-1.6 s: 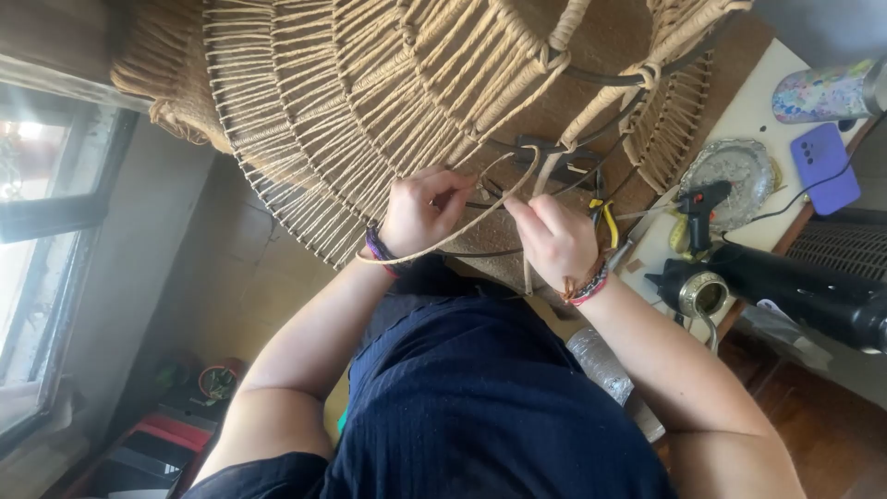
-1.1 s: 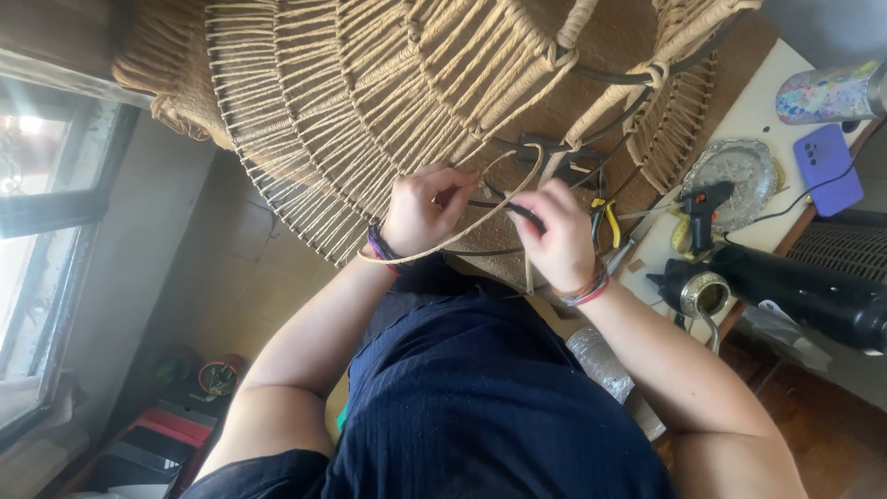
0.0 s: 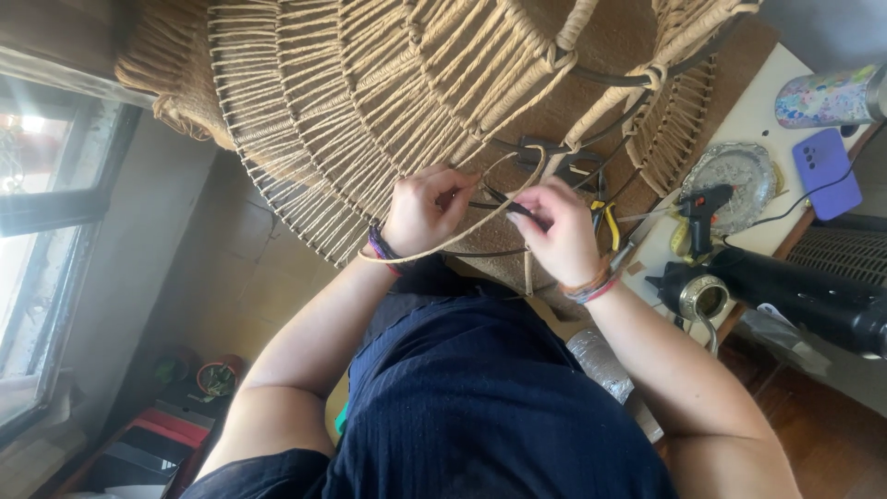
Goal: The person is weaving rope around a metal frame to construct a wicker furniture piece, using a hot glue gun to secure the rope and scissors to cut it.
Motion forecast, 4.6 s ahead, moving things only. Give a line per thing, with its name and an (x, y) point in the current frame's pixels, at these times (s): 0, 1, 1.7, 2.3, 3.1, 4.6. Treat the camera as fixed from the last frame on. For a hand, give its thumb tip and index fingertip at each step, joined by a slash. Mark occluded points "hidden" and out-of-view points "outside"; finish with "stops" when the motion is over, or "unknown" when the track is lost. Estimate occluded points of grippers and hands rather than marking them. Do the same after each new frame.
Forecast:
small black snips: (518, 209) (521, 213) (615, 241) (571, 251) stops
black plier stapler: (557, 159) (557, 159) (557, 159) (557, 159) (604, 240) (493, 220)
loose tan rope strand: (488, 176) (488, 178) (496, 186) (495, 198) (481, 187) (449, 190)
left hand: (472, 187)/(477, 185) (474, 189)/(479, 183) (486, 196)/(486, 193) (486, 208)/(486, 203) (517, 232)/(516, 232) (442, 194)/(451, 202)
right hand: (511, 211)/(514, 200) (519, 211)/(517, 202) (620, 252)/(628, 242) (588, 194)/(591, 178) (585, 273)/(621, 254) (502, 239)/(514, 218)

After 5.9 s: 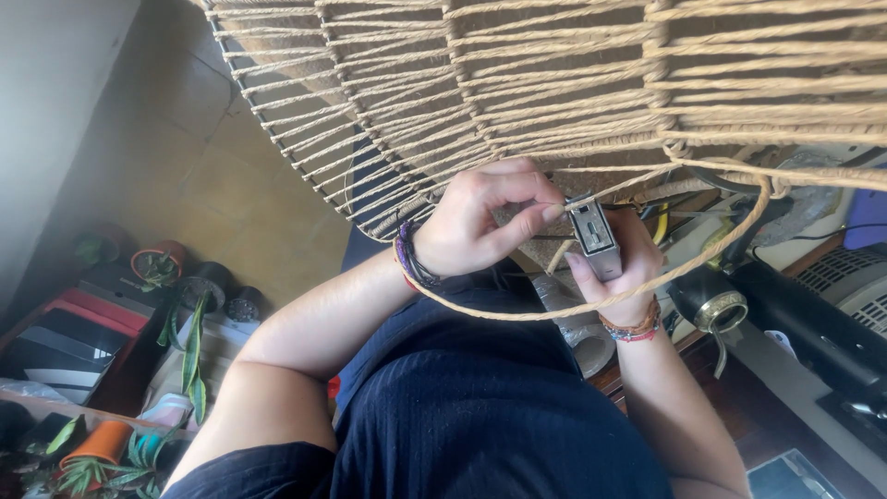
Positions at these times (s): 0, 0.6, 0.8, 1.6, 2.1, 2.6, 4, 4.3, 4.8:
black plier stapler: (595, 237) (595, 239) (599, 245) (661, 257) (658, 137) (646, 117) stops
yellow and black pliers: (661, 219) (661, 219) (661, 219) (661, 219) (661, 219) (679, 200) (604, 265) (602, 265) (609, 273)
loose tan rope strand: (572, 204) (575, 206) (576, 208) (622, 217) (635, 220) stops
left hand: (559, 211)/(568, 214) (562, 212)/(570, 217) (563, 212)/(568, 216) (609, 223)/(625, 211) (611, 228)/(619, 220) (614, 222)/(625, 215) (609, 224)/(612, 225) (610, 223)/(618, 226) (618, 225)/(612, 230)
right hand: (569, 249)/(592, 224) (566, 251)/(587, 230) (573, 263)/(594, 239) (621, 285)/(636, 263) (604, 166)/(684, 139) (663, 220)/(679, 214) (614, 306)/(635, 265) (613, 304)/(629, 265) (621, 311)/(629, 278)

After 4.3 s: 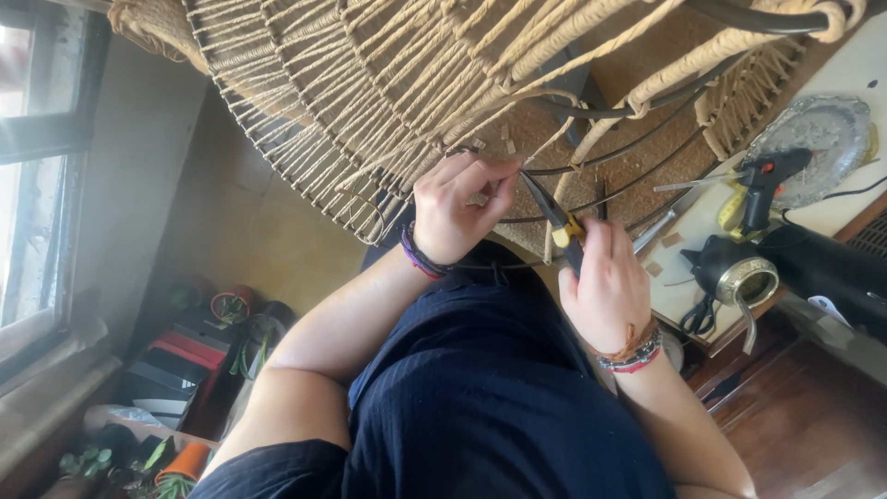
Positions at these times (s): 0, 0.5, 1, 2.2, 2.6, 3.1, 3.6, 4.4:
black plier stapler: (565, 83) (565, 83) (565, 83) (565, 83) (573, 93) (663, 247) (521, 205) (457, 171)
yellow and black pliers: (565, 231) (575, 240) (554, 221) (640, 191) (635, 190) stops
loose tan rope strand: (525, 162) (523, 162) (513, 154) (515, 158) (497, 161) (482, 165) (477, 162) (462, 150)
left hand: (511, 171)/(517, 172) (514, 169)/(511, 176) (501, 164)/(505, 159) (505, 167)/(509, 159) (488, 167)/(492, 157) (471, 171)/(479, 168) (468, 165)/(471, 163) (454, 154)/(460, 150)
right hand: (576, 266)/(582, 225) (587, 273)/(586, 238) (562, 261)/(534, 263) (637, 196)/(651, 187) (563, 131)/(600, 94) (677, 291)/(676, 286) (530, 220)/(549, 193) (520, 200)/(526, 184)

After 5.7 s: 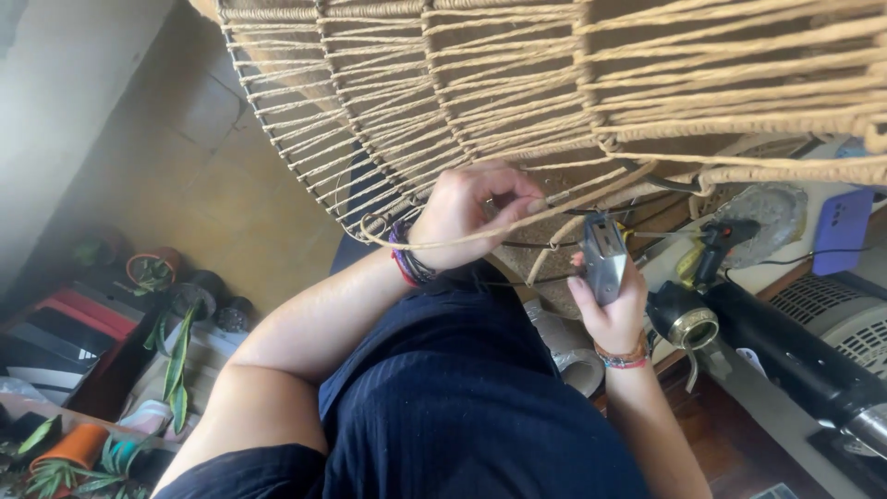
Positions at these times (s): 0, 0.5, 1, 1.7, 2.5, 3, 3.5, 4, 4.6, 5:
black plier stapler: (603, 256) (641, 243) (624, 154) (600, 151) stops
yellow and black pliers: (624, 236) (624, 236) (624, 236) (624, 236) (618, 235) (619, 236) (635, 283) (594, 272) (580, 246) (583, 245)
loose tan rope strand: (552, 201) (577, 205) (588, 212) (584, 210) (585, 222) (580, 227) (580, 223) (570, 223) (563, 214) (562, 214)
left hand: (543, 199)/(541, 200) (566, 212)/(575, 201) (575, 214)/(571, 214) (564, 221)/(561, 219) (575, 228)/(571, 226) (566, 234)/(568, 231) (565, 233)/(565, 230) (560, 225)/(559, 223) (548, 221)/(554, 216) (553, 217)/(557, 214)
right hand: (574, 271)/(586, 255) (617, 262)/(643, 249) (606, 194)/(659, 162) (636, 235)/(646, 231) (593, 248)/(630, 240) (596, 246)/(629, 240) (624, 304)/(637, 306) (591, 284)/(589, 253) (568, 245)/(568, 226) (577, 241)/(571, 223)

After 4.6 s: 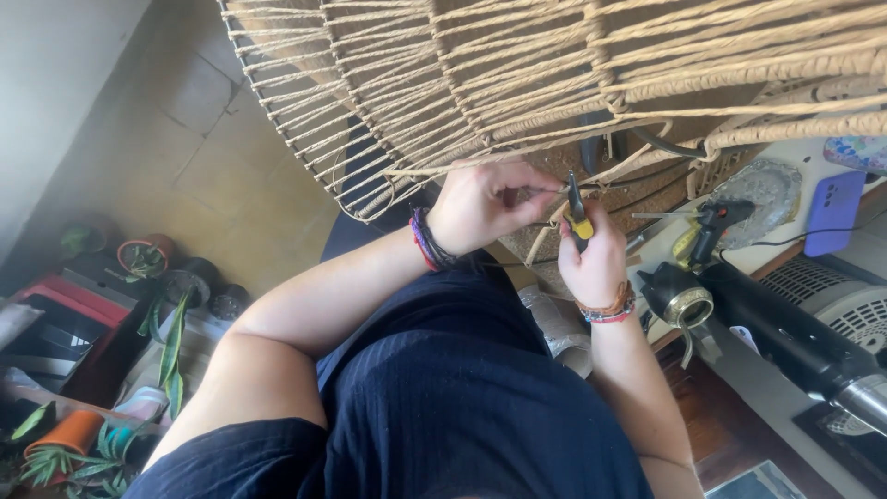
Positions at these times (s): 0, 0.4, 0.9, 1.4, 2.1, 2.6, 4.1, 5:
yellow and black pliers: (581, 225) (584, 223) (588, 218) (576, 214) (625, 258) (608, 217) (626, 215) (626, 215)
black hot glue gun: (719, 220) (719, 220) (719, 220) (719, 220) (719, 220) (719, 220) (719, 220) (737, 216)
loose tan rope strand: (568, 187) (567, 186) (570, 183) (562, 179) (577, 157) (576, 164) stops
small brown paper piece: hidden hidden hidden hidden hidden (644, 268) (655, 263) (737, 308)
metal mate cup with straw: (687, 306) (687, 306) (687, 306) (687, 306) (687, 306) (687, 306) (686, 313) (682, 330)
left hand: (553, 195)/(559, 189) (558, 190)/(562, 187) (555, 190)/(558, 182) (554, 181)/(554, 174) (574, 177)/(583, 164) (634, 287)/(666, 285) (665, 278)/(667, 267) (758, 316)/(750, 320)
right hand: (568, 224)/(569, 205) (578, 220)/(572, 202) (589, 219)/(582, 200) (577, 215)/(577, 196) (607, 262)/(608, 259) (585, 225)/(613, 228) (681, 330)/(724, 312) (723, 234)/(751, 230)

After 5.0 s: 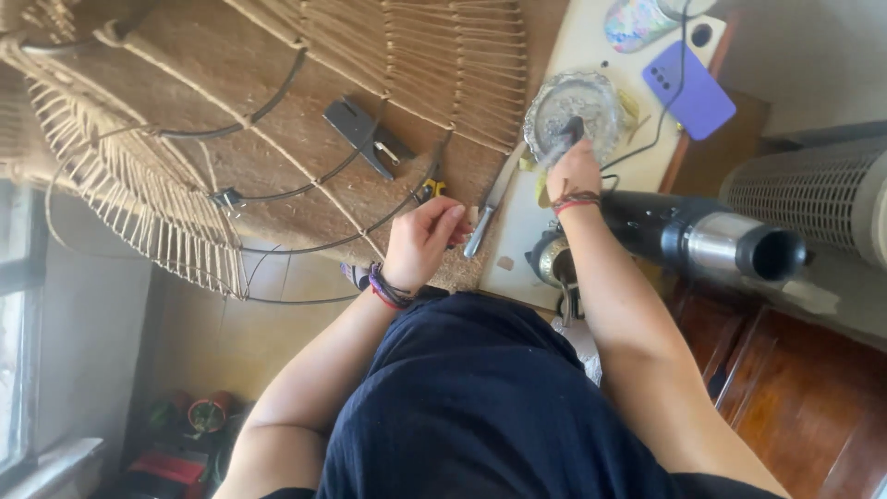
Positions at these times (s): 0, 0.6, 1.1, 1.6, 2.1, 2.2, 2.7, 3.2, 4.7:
black hot glue gun: (565, 141) (535, 160) (490, 226) (485, 235) (483, 237) (481, 236) (483, 232) (487, 227) (548, 158)
small brown paper piece: (471, 213) (394, 226) (374, 244) (376, 252) (376, 252) (376, 251) (378, 249) (384, 248) (262, 249)
left hand: (461, 209)/(467, 216) (370, 225)/(371, 239) (349, 244)/(338, 271) (349, 250)/(346, 272) (349, 249)/(347, 273) (351, 247)/(347, 272) (353, 244)/(349, 269) (360, 245)/(354, 267) (227, 244)/(239, 249)
right hand: (559, 163)/(582, 145) (525, 190)/(528, 167) (497, 244)/(490, 212) (492, 247)/(493, 223) (489, 246)/(490, 222) (487, 247)/(490, 222) (490, 242)/(493, 218) (492, 237)/(496, 215) (554, 174)/(578, 144)

